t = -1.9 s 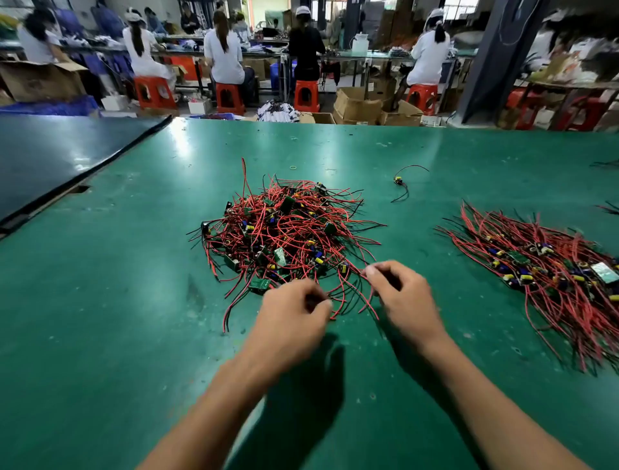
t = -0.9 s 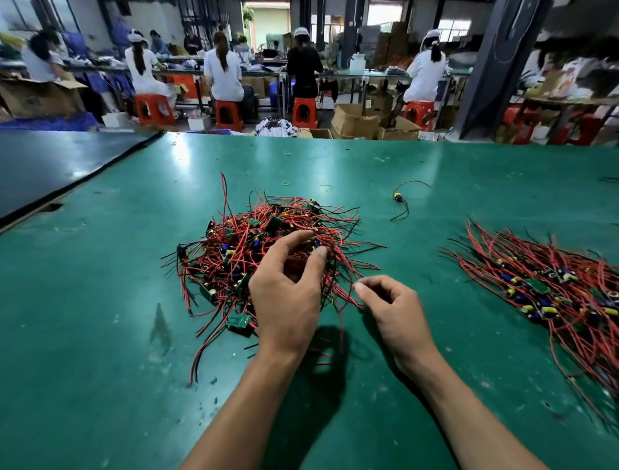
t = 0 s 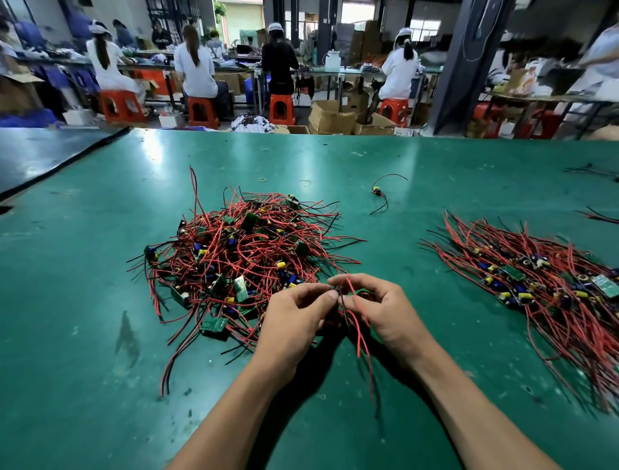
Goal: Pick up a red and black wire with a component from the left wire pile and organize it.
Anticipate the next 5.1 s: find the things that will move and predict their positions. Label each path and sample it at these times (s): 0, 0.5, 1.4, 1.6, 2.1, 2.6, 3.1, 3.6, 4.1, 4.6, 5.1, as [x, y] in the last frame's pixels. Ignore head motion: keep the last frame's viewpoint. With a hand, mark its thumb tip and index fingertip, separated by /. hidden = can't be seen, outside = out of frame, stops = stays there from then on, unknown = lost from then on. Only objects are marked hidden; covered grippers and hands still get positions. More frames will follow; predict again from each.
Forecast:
small circuit board with red and black wires: [339, 305] [344, 314] [339, 319] [335, 318] [332, 316] [326, 316] [332, 317] [322, 322] [325, 320] [316, 282] [356, 275]
left hand: [335, 294]/[341, 291] [345, 312]/[347, 307] [343, 308]/[349, 312] [346, 304]/[351, 310] [340, 300]/[347, 307] [333, 300]/[341, 305] [333, 299]/[342, 304] [337, 308]/[345, 317] [338, 302]/[345, 308] [319, 253]/[320, 264] [343, 301]/[350, 287]
right hand: [335, 300]/[330, 286] [348, 273]/[350, 286] [336, 290]/[343, 289] [354, 273]/[370, 276] [381, 261]/[379, 271] [391, 261]/[393, 273] [331, 286]/[324, 290] [377, 262]/[369, 273] [394, 248]/[374, 263] [313, 317]/[322, 305] [359, 269]/[360, 284]

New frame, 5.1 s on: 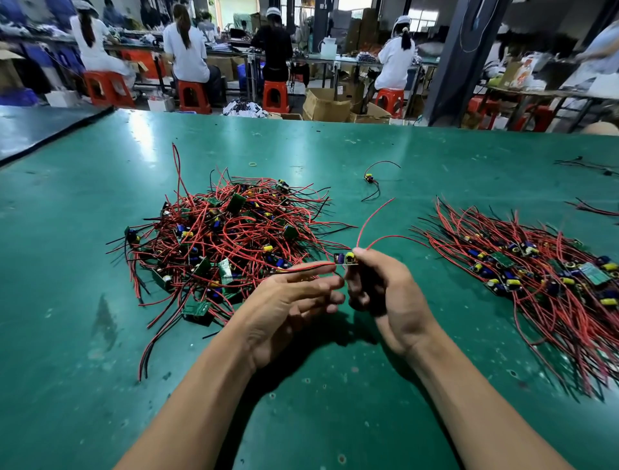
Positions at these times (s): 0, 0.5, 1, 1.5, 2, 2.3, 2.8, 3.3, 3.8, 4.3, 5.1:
small circuit board with red and black wires: [345, 258] [340, 284] [344, 294] [335, 305] [336, 314] [333, 314] [329, 314] [327, 305] [328, 311] [331, 315] [327, 294]
left hand: [331, 285]/[339, 271] [336, 276]/[335, 279] [341, 296]/[345, 288] [335, 292]/[344, 291] [343, 302]/[348, 304] [342, 303]/[347, 304] [338, 303]/[344, 304] [333, 291]/[339, 291] [339, 296]/[345, 300] [344, 300]/[347, 305] [299, 254]/[332, 272]
right hand: [348, 252]/[349, 267] [334, 267]/[333, 276] [334, 267]/[334, 267] [326, 278]/[324, 277] [352, 259]/[352, 266] [370, 249]/[369, 258] [382, 245]/[382, 252] [327, 268]/[323, 278] [370, 242]/[369, 256] [383, 240]/[391, 260] [342, 250]/[350, 262]

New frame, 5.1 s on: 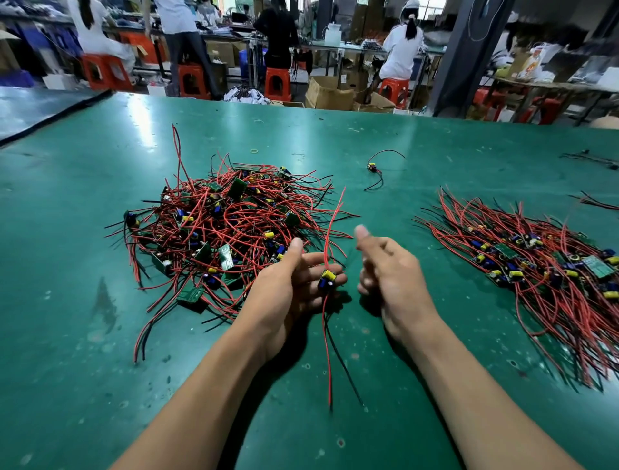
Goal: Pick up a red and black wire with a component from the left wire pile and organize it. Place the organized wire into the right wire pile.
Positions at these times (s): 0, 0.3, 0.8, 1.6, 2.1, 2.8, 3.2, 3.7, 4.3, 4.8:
small circuit board with red and black wires: [327, 280] [355, 260] [348, 284] [417, 273] stops
small circuit board with red and black wires: [280, 252] [280, 252] [280, 252] [294, 271] [328, 260] [343, 266] [349, 277] [347, 295] [338, 298] [338, 315]
left hand: [299, 240]/[332, 259] [307, 242]/[326, 248] [297, 268]/[280, 236] [300, 270]/[301, 251] [336, 267]/[328, 236] [328, 250]/[326, 260] [347, 283]/[348, 273] [344, 280]/[357, 287] [339, 281]/[352, 291] [352, 293]/[358, 307]
right hand: [342, 237]/[351, 249] [343, 258]/[347, 247] [325, 280]/[328, 273] [346, 275]/[352, 260] [335, 244]/[322, 248] [337, 244]/[328, 245] [343, 246]/[339, 246] [330, 260]/[340, 262] [331, 264]/[333, 268] [365, 243]/[367, 243]

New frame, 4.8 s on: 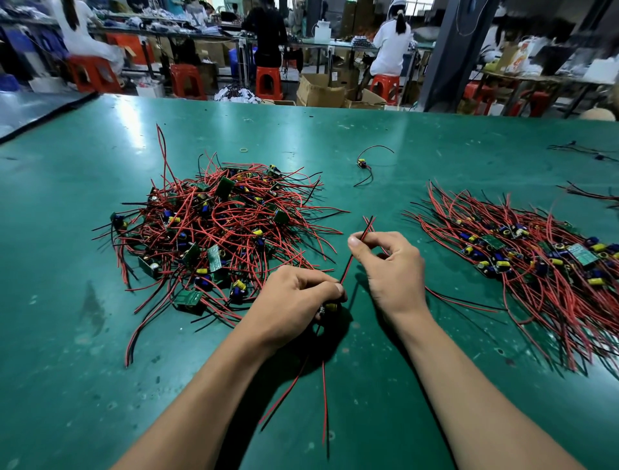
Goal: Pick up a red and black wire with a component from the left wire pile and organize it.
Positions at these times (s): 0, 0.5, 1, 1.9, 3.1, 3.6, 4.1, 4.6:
small circuit board with red and black wires: [327, 309] [318, 306] [317, 303] [316, 291] [324, 293] [311, 253] [338, 232] [346, 277]
left hand: [341, 287]/[346, 301] [336, 285]/[338, 304] [334, 284]/[336, 302] [322, 269]/[335, 276] [332, 272]/[340, 282] [307, 227]/[312, 235] [318, 243]/[325, 243] [336, 273]/[332, 273]
right hand: [353, 238]/[356, 237] [365, 229]/[377, 244] [371, 228]/[379, 240] [319, 262]/[314, 261] [375, 222]/[356, 236] [302, 274]/[302, 266] [347, 229]/[337, 252] [329, 258]/[330, 275]

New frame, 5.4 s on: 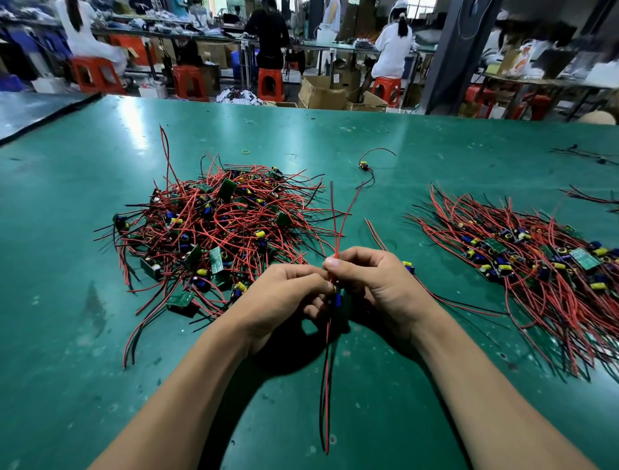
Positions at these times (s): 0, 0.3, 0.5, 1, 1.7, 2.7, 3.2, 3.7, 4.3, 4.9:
small circuit board with red and black wires: [336, 294] [332, 289] [330, 287] [335, 295] [328, 314] [319, 284] [326, 291] [337, 275] [339, 276] [341, 254]
left hand: [329, 286]/[340, 290] [335, 279]/[341, 283] [333, 273]/[342, 273] [341, 283]/[345, 284] [340, 301]/[339, 305] [296, 235]/[324, 247] [292, 236]/[323, 257] [296, 246]/[316, 265] [291, 239]/[318, 259] [304, 240]/[327, 263]
right hand: [324, 264]/[328, 267] [328, 257]/[337, 264] [331, 254]/[341, 263] [322, 262]/[339, 267] [369, 229]/[365, 243] [321, 255]/[333, 252] [315, 280]/[332, 254] [332, 263]/[348, 243] [331, 276]/[309, 241] [336, 258]/[352, 219]

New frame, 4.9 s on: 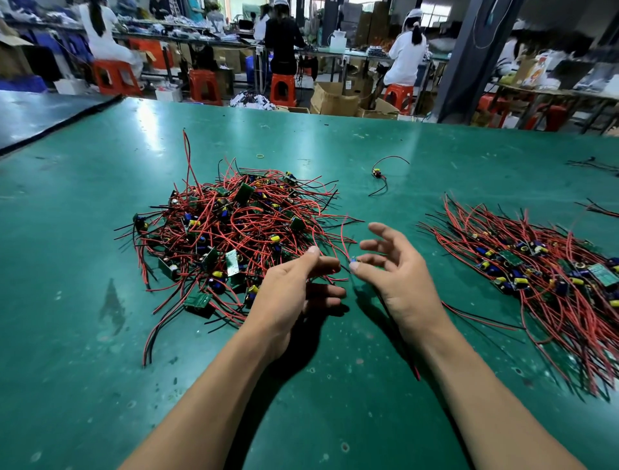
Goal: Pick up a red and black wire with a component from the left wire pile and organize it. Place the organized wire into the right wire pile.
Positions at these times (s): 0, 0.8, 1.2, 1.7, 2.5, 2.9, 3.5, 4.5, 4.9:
small circuit board with red and black wires: [355, 262] [364, 260] [337, 254] [324, 248] [347, 275] [351, 278] [342, 273] [361, 159] [363, 148]
left hand: [319, 247]/[342, 270] [371, 288]/[364, 277] [341, 268]/[338, 259] [324, 258]/[323, 247] [343, 283]/[338, 270] [354, 281]/[355, 263] [336, 267]/[346, 278] [330, 260]/[341, 261] [327, 269]/[335, 262]
right hand: [350, 266]/[367, 227] [362, 274]/[363, 217] [354, 259]/[357, 225] [324, 282]/[328, 247] [351, 252]/[368, 231] [347, 254]/[386, 225] [335, 262]/[328, 260] [367, 183]/[367, 182] [332, 224]/[332, 224]

